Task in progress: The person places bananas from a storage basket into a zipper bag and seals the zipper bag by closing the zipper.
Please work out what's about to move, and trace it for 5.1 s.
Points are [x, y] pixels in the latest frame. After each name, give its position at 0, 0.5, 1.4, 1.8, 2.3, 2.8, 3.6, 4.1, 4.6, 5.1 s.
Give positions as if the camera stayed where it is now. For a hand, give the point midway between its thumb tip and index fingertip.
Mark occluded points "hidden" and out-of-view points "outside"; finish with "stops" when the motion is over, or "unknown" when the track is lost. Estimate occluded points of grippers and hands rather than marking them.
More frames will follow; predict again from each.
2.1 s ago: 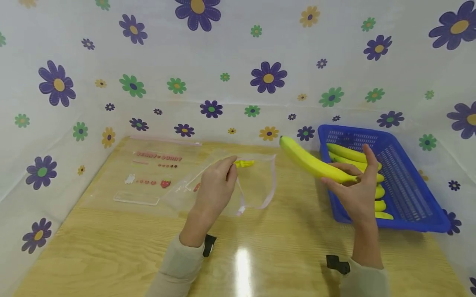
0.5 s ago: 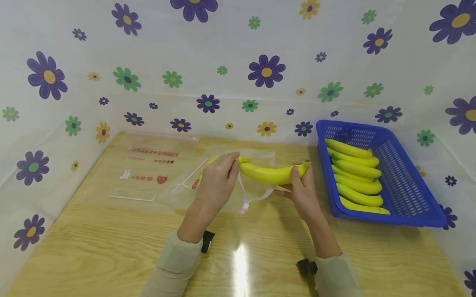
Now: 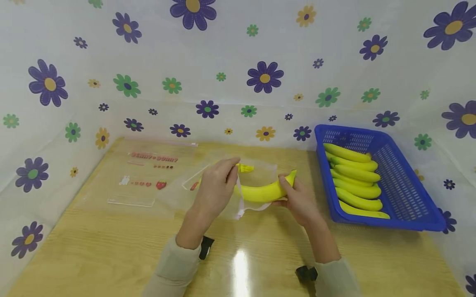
clear zipper bag with pink zip: [237, 186] [237, 187] [239, 188] [240, 188] [241, 187] [239, 184] [243, 185] [246, 186] [241, 184] [245, 180]
yellow banana: [263, 193] [261, 189] [256, 198] [251, 195] [251, 195] [252, 188] [245, 201] [249, 203] [243, 196] [247, 196]

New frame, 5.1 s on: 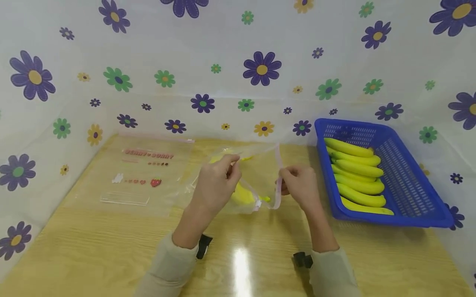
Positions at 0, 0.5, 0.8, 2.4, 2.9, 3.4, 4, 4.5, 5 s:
clear zipper bag with pink zip: [242, 177] [234, 179] [232, 182] [238, 182] [237, 180] [235, 181] [232, 181] stops
yellow banana: [243, 194] [231, 194] [227, 194] stops
yellow banana: [361, 197] [361, 197] [361, 197] [352, 193] [352, 186] [362, 155] [334, 150] [311, 154] [289, 180]
left hand: [230, 163] [221, 158] [221, 157] [226, 157] [224, 154] [223, 154] [219, 153] stops
right hand: [270, 173] [265, 181] [265, 191] [343, 194] [342, 187] [347, 158] [319, 152] [300, 157] [279, 188]

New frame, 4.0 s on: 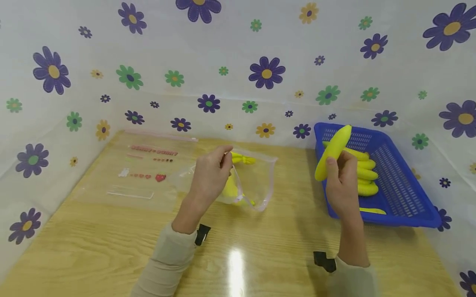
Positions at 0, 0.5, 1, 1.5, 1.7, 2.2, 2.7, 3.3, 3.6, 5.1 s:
yellow banana: [333, 151] [311, 154] [290, 178] [278, 190] [272, 193] [264, 188] [266, 185] [255, 185] [258, 187] [250, 180]
right hand: [319, 153] [301, 157] [281, 185] [271, 196] [266, 199] [259, 196] [259, 194] [259, 190] [261, 195] [255, 186]

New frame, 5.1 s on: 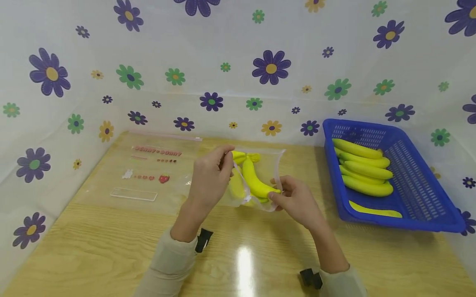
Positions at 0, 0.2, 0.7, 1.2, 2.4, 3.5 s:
yellow banana: [236, 188] [236, 188] [236, 188] [232, 192] stops
yellow banana: [254, 181] [254, 182] [248, 179] [245, 177] [244, 181] [240, 181]
right hand: [260, 187] [261, 184] [261, 180] [262, 175] [267, 173] [274, 165]

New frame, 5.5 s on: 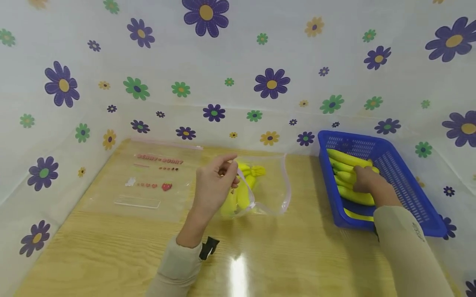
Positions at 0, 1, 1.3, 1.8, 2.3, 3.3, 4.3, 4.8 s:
yellow banana: [347, 177] [349, 170] [350, 167] [360, 148] [346, 163] [299, 195] [293, 191] [292, 191]
left hand: [231, 160] [230, 159] [231, 159] [231, 158] [233, 161] [235, 160] [238, 164] [240, 164]

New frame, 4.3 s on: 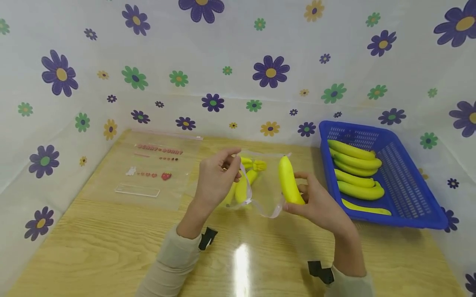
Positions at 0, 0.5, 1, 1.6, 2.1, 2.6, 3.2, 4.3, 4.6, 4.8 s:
yellow banana: [289, 182] [288, 182] [280, 183] [274, 181] [274, 182] [271, 179] [265, 193] [260, 192] [255, 189] [249, 181]
right hand: [276, 187] [272, 191] [271, 178] [267, 179] [265, 193] [264, 186] [268, 191] [266, 185] [267, 182] [267, 179]

